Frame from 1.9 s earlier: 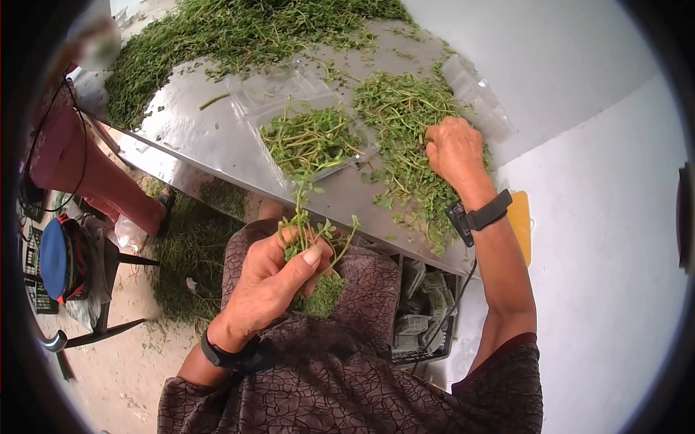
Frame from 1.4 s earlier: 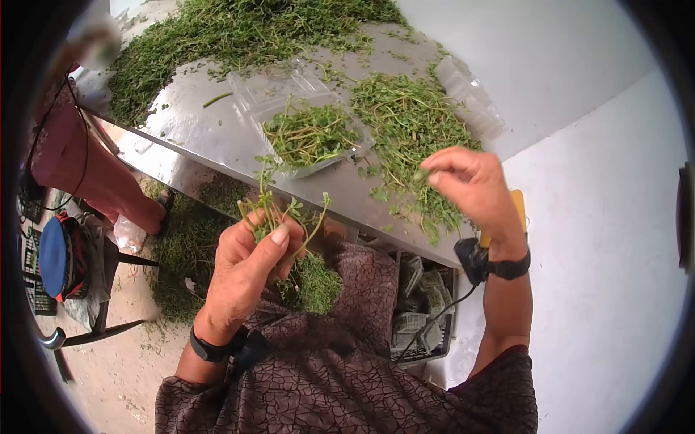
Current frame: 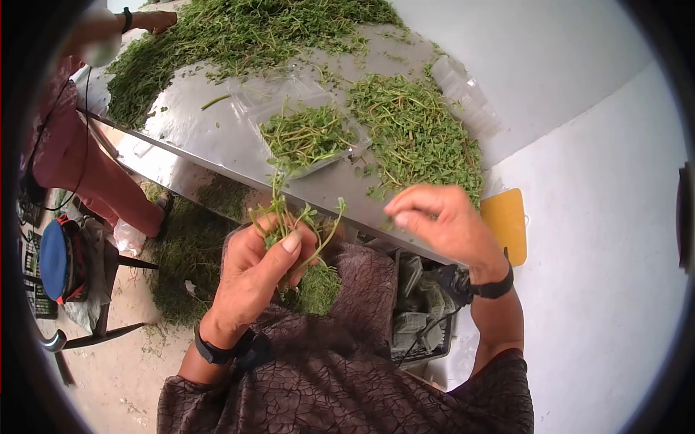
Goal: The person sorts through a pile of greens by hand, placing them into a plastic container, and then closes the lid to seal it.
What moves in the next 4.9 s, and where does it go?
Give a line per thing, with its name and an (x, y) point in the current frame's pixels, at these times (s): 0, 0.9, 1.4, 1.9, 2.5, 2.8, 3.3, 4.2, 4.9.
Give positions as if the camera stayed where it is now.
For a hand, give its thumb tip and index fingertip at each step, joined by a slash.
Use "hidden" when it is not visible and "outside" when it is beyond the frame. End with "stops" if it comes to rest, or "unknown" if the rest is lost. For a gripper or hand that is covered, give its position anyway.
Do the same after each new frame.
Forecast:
bunch of long green stems: (288, 222) (351, 256) (363, 233) (391, 274) (387, 288) (378, 292) (392, 263) (308, 93) (336, 116)
left hand: (296, 233)/(308, 244) (359, 269)/(368, 279) (371, 253)/(389, 270) (387, 292)/(389, 304) (377, 299)/(367, 295) (365, 298)/(360, 294) (394, 281)/(401, 283) (289, 110)/(292, 96) (311, 137)/(328, 117)
right hand: (404, 208)/(400, 207) (384, 271)/(376, 266) (417, 308)/(420, 301) (424, 281)/(435, 262) (402, 293)/(402, 282) (391, 296)/(389, 286) (445, 285)/(443, 279) (356, 273)/(354, 271) (355, 274)/(353, 271)

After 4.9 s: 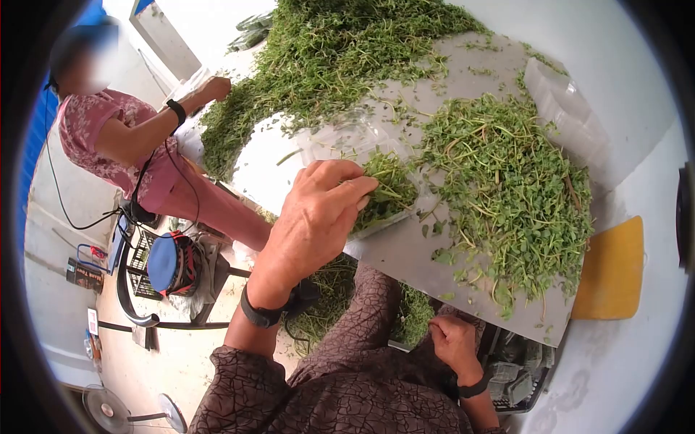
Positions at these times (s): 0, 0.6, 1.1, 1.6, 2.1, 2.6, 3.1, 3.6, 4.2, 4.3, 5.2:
left hand: (355, 202)/(370, 178) (363, 197)/(376, 169) (384, 190)/(384, 162) (359, 203)/(368, 173) (349, 203)/(360, 180) (378, 217)/(377, 189) (350, 208)/(363, 172) (282, 249)/(301, 219) (351, 325)/(362, 318) (358, 331)/(369, 325) (387, 333)/(403, 326)
right hand: (433, 326)/(432, 322) (433, 326)/(432, 322) (432, 327)/(431, 323) (431, 327)/(431, 322) (432, 327)/(430, 324) (430, 326)/(430, 322) (431, 327)/(430, 323) (428, 326)/(428, 322) (473, 357)/(476, 351) (514, 338)/(519, 328) (560, 236)/(555, 253)

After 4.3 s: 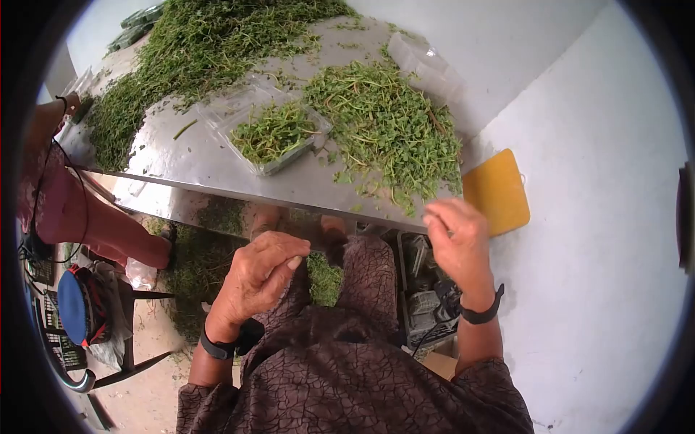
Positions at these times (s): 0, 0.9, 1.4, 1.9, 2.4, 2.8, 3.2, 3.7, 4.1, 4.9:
small leafy green sprig: hidden hidden (396, 174) (326, 188) (194, 101) (230, 103) (321, 183) (250, 159) (238, 128) hidden
left hand: (295, 261)/(303, 249) (327, 237)/(335, 233) (360, 169)/(373, 162) (334, 195)/(347, 190) (206, 110)/(220, 95) (227, 106)/(246, 91) (317, 192)/(340, 168) (249, 165)/(278, 133) (175, 156)/(211, 124) (164, 179)/(188, 150)
right hand: (430, 220)/(430, 210) (436, 141)/(435, 155) (406, 162)/(399, 172) (351, 224)/(352, 219) (359, 250)/(359, 245) (358, 258)/(357, 252) (339, 221)/(356, 179) (287, 181)/(270, 164) (260, 128)/(250, 115) (247, 151)/(248, 134)

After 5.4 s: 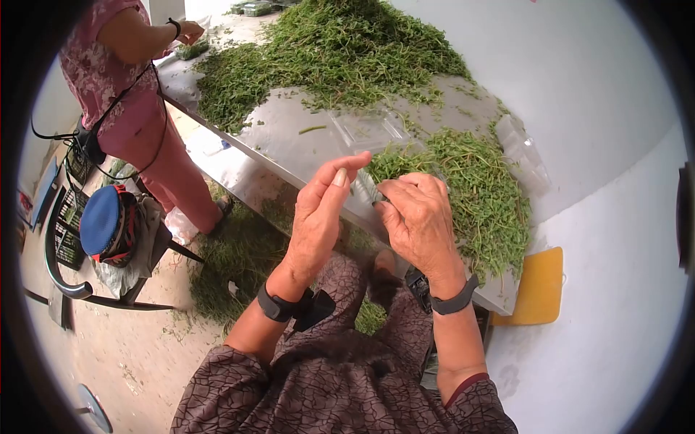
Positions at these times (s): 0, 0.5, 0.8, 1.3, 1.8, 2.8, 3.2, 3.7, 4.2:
left hand: (340, 172)/(362, 156) (366, 186)/(372, 172) (382, 193)/(382, 181) (403, 194)/(401, 176) (418, 197)/(415, 181) (422, 248)/(425, 230) (456, 254)/(477, 248) (471, 235)/(479, 234) (479, 243)/(488, 238)
right hand: (384, 206)/(386, 190) (413, 233)/(422, 201) (401, 257)/(410, 228) (439, 269)/(453, 247) (438, 221)/(453, 194) (495, 273)/(502, 260) (504, 280)/(509, 272) (509, 274)/(507, 272) (509, 276)/(507, 273)

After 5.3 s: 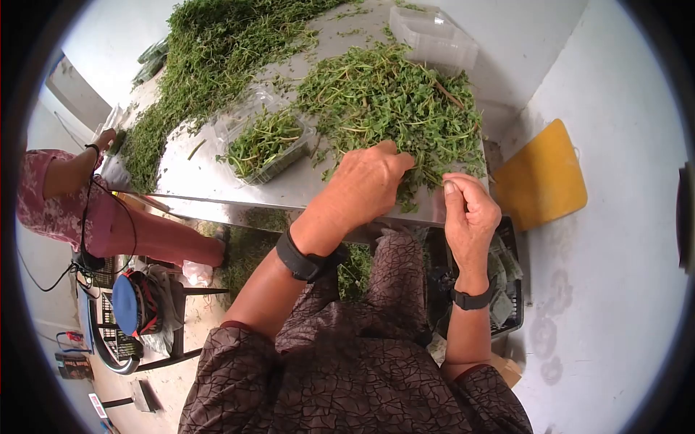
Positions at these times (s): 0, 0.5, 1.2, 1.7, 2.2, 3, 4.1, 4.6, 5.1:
small handful of green leaves: (406, 174) (335, 158) (346, 133) (373, 121) (243, 104) hidden hidden hidden hidden
left hand: (391, 174)/(401, 164) (336, 167)/(331, 158) (355, 144)/(340, 139) (372, 134)/(361, 132) (256, 115)/(245, 121) (327, 263)/(330, 258) (311, 243)/(314, 239) stops
right hand: (450, 184)/(450, 180) (448, 184)/(449, 179) (447, 186)/(448, 181) (448, 186)/(447, 182) (447, 189)/(446, 183) (448, 189)/(446, 182) (294, 156)/(290, 137) (307, 149)/(298, 132) (304, 132)/(289, 117)

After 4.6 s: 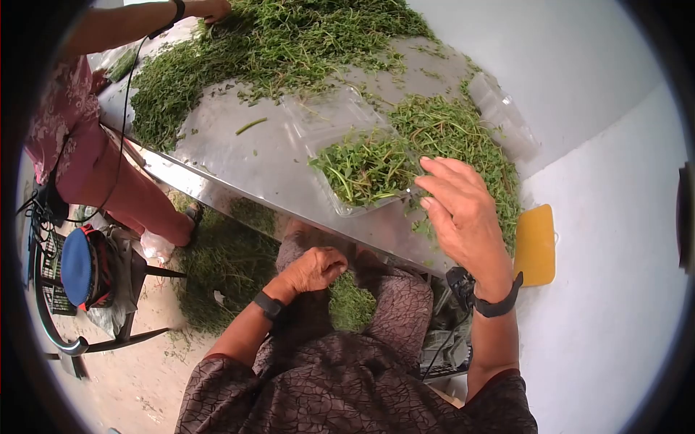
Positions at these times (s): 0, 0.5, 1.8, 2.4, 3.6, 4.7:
sprig with thick brownish stem: hidden hidden hidden hidden (517, 167) (406, 299)
left hand: (343, 270)/(344, 266) (344, 270)/(343, 266) (342, 266)/(337, 262) (340, 269)/(336, 265) (338, 268)/(335, 265) (404, 327)/(397, 332)
right hand: (429, 202)/(425, 181) (432, 185)/(425, 163) (452, 257)/(454, 242) (509, 224)/(513, 214) (541, 195)/(534, 186) (429, 328)/(433, 316)

